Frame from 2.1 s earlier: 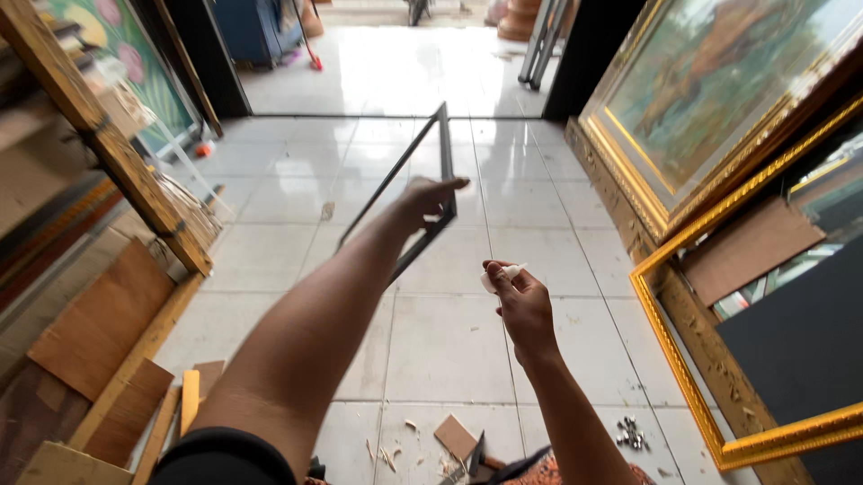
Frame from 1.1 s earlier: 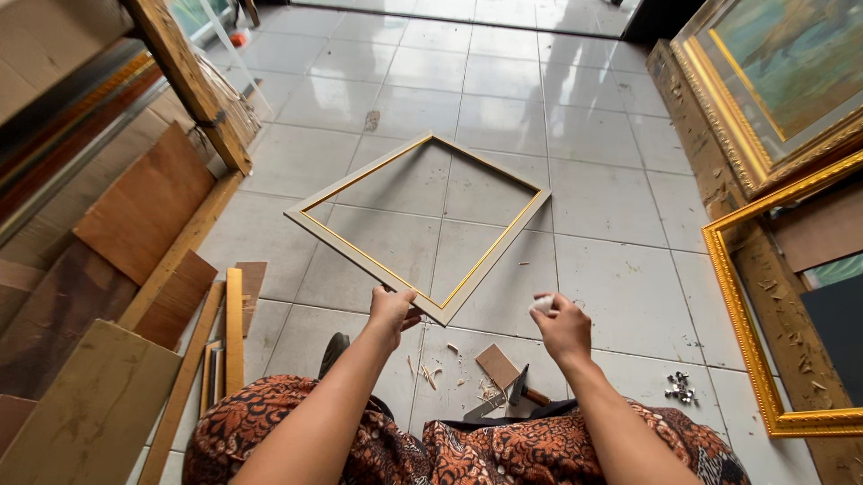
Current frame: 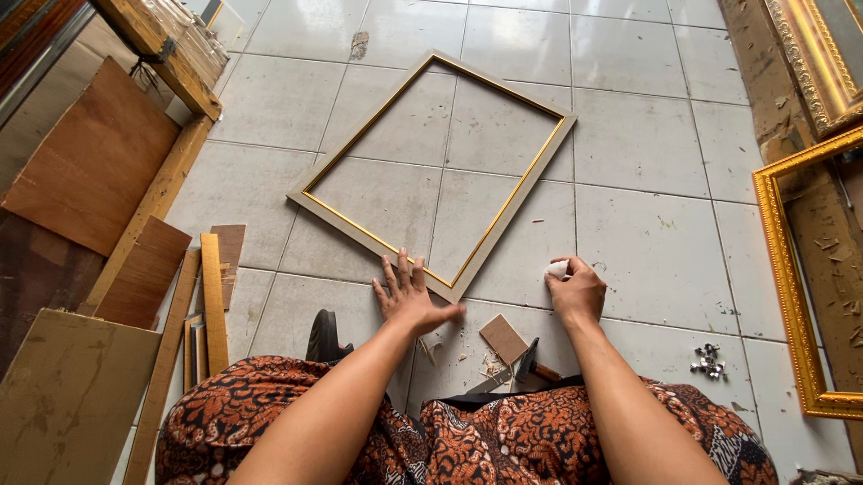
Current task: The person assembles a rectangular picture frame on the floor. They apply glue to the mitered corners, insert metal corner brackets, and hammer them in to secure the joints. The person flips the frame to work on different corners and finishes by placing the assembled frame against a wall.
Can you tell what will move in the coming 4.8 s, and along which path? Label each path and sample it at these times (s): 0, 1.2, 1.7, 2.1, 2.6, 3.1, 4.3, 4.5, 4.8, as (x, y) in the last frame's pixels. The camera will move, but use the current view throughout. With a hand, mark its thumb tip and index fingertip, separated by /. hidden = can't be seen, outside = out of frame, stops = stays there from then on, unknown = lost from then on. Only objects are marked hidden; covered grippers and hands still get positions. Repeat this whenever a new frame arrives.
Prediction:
rectangular picture frame, grey-gold front and black back: (434, 168) (434, 168) (434, 168) (440, 170) (468, 104) (435, 103) (448, 157) (449, 145) (449, 145)
small brown plywood square: (503, 338) (503, 338) (503, 338) (503, 338) (501, 292) (459, 239) (461, 296) (462, 284) (463, 275)
left hand: (462, 305)/(421, 265) (443, 307)/(439, 287) (450, 306)/(439, 288) (493, 299)/(469, 269) (565, 138)/(532, 142) (427, 130)/(411, 138) (442, 314)/(454, 271) (445, 299)/(454, 254) (451, 294)/(456, 247)
right hand: (548, 279)/(553, 264) (460, 301)/(459, 278) (458, 302)/(459, 276) (505, 334)/(522, 311) (505, 301)/(521, 301) (482, 248)/(482, 230) (473, 306)/(478, 289) (473, 295)/(478, 282) (474, 280)/(481, 271)

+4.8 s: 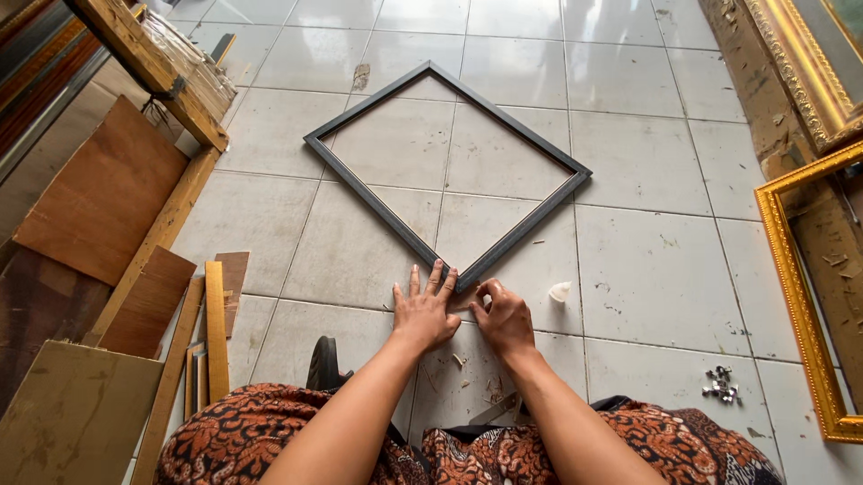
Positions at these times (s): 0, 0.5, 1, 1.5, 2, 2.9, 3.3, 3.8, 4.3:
pinch of small metal corner brackets: hidden hidden hidden hidden (741, 378) (495, 299) (493, 319) (486, 321) (489, 292)
left hand: (450, 319)/(455, 272) (475, 342)/(473, 309) (713, 344)/(698, 398) (682, 403)/(679, 373) (684, 410)/(682, 374) (470, 283)/(496, 294) (443, 343)/(431, 337) (453, 354)/(472, 314) (464, 349)/(473, 325)
right hand: (474, 305)/(480, 295) (483, 311)/(488, 307) (780, 360)/(762, 368) (722, 375)/(721, 364) (743, 376)/(737, 374) (497, 304)/(492, 303) (495, 319)/(493, 317) (489, 323)/(485, 318) (491, 292)/(489, 289)

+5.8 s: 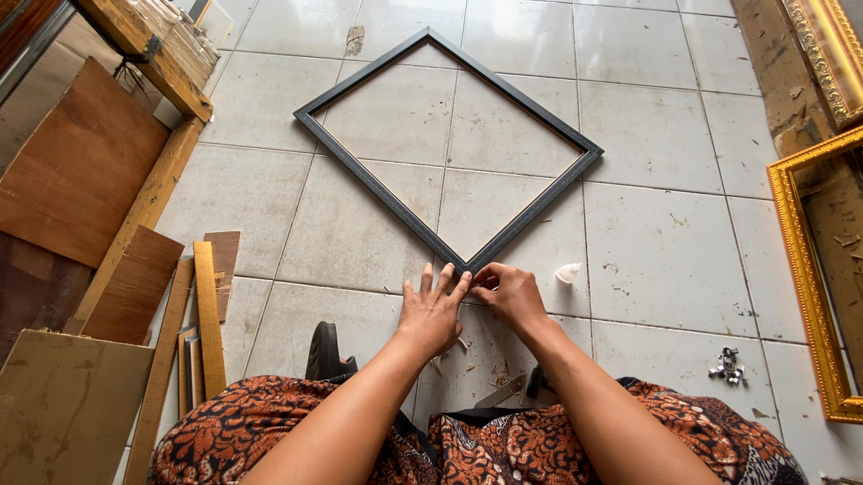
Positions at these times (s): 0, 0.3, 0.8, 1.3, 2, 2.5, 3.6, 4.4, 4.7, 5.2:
small hammer with wooden handle: (539, 384) (539, 384) (539, 384) (539, 384) (539, 384) (525, 303) (488, 259) (481, 275) (485, 266) (523, 274)
pinch of small metal corner brackets: (473, 280) (475, 260) (469, 266) stops
left hand: (453, 325)/(467, 277) (456, 331)/(466, 280) (463, 335)/(465, 281) (467, 337)/(467, 283) (466, 336)/(468, 280) (465, 337)/(467, 278) (467, 326)/(467, 280) stops
right hand: (474, 288)/(475, 278) (478, 260)/(474, 255) (472, 268)/(464, 262) (473, 269)/(469, 263) (513, 306)/(521, 299) (509, 313)/(519, 303) (488, 273)/(482, 238) (488, 283)/(480, 256) (489, 279)/(483, 248) (508, 288)/(521, 287)

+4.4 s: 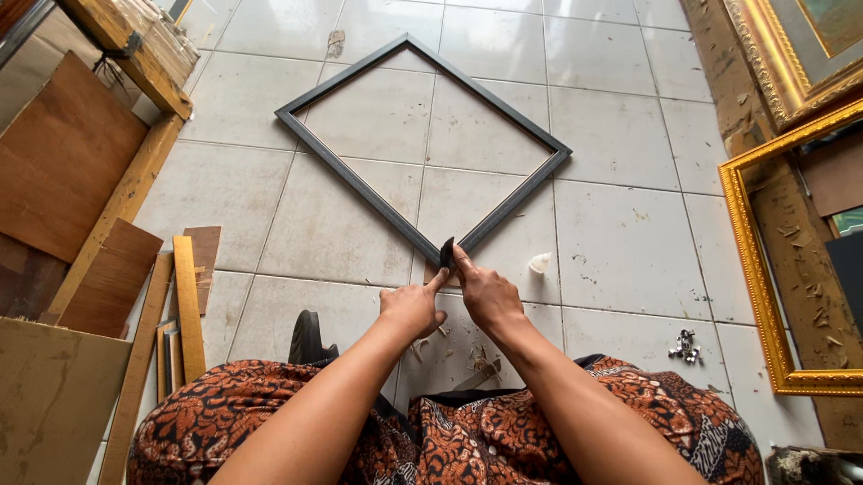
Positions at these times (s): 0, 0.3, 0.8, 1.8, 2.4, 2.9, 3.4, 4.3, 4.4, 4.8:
small hammer with wooden handle: (456, 263) (458, 254) (495, 262) (509, 257) (509, 257) (509, 257) (509, 257) (477, 256) (464, 262) (458, 254)
left hand: (443, 313)/(443, 273) (443, 313)/(444, 271) (445, 315)/(445, 270) (438, 309)/(433, 261) (440, 307)/(430, 255) (439, 308)/(428, 257) (439, 309)/(428, 257) (436, 307)/(444, 275) stops
right hand: (462, 271)/(455, 246) (463, 266)/(457, 238) (481, 276)/(494, 276) (460, 266)/(459, 266) (459, 246)/(454, 238) (449, 263)/(444, 255) (452, 258)/(449, 250) (475, 271)/(474, 240) (468, 274)/(464, 249) (462, 263)/(458, 236)

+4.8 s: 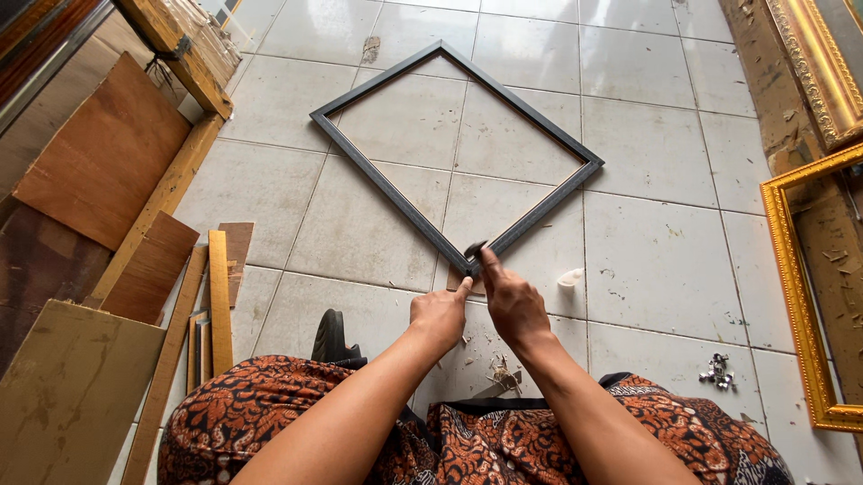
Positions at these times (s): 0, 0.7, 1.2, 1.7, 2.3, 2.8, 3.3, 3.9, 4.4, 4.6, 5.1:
rectangular picture frame, grey-gold front and black back: (456, 148) (456, 148) (456, 148) (456, 148) (456, 148) (456, 148) (460, 160) (469, 146) (431, 156) (455, 155) (478, 156)
small brown plywood square: (468, 283) (468, 283) (468, 283) (468, 283) (468, 283) (468, 283) (468, 283) (468, 283) (437, 294) (454, 294) (464, 289)
small hammer with wooden handle: (483, 261) (488, 258) (478, 269) (482, 264) (519, 307) (521, 347) stops
left hand: (455, 310)/(468, 283) (456, 313)/(466, 282) (457, 313)/(466, 284) (457, 314)/(466, 283) (461, 292)/(459, 286) (464, 310)/(467, 254) (444, 291)/(453, 271) (429, 207)/(436, 235) (430, 261)/(393, 247) (444, 258)/(397, 239) (442, 299)/(454, 260)
right hand: (487, 270)/(484, 244) (489, 271)/(490, 241) (481, 278)/(481, 257) (485, 275)/(484, 250) (496, 289)/(511, 321) (495, 309)/(501, 314) (493, 253)/(489, 271) (547, 223)/(513, 216) (448, 308)/(449, 282) (471, 307)/(467, 282) (476, 301)/(478, 292)

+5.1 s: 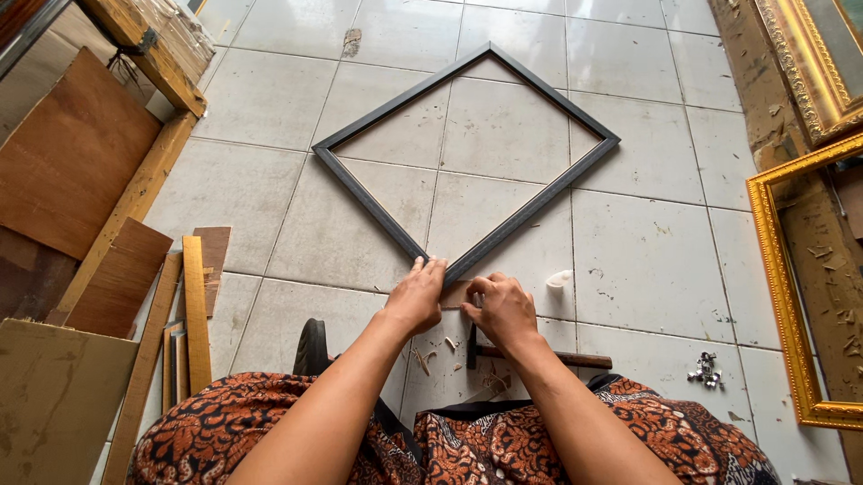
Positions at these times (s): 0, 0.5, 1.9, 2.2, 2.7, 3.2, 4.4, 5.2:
pinch of small metal corner brackets: hidden hidden hidden hidden hidden (725, 367) (700, 343) (512, 304)
left hand: (432, 304)/(443, 264) (429, 305)/(447, 263) (462, 331)/(469, 287) (461, 328)/(470, 287) (458, 327)/(467, 287) (459, 328)/(468, 287) (468, 334)/(473, 287) (452, 329)/(449, 304)
right hand: (467, 306)/(469, 297) (470, 302)/(469, 295) (732, 305)/(728, 323) (746, 382)/(740, 370) (733, 380)/(739, 382) (730, 373)/(719, 368) (702, 343)/(700, 343) (516, 308)/(513, 301)

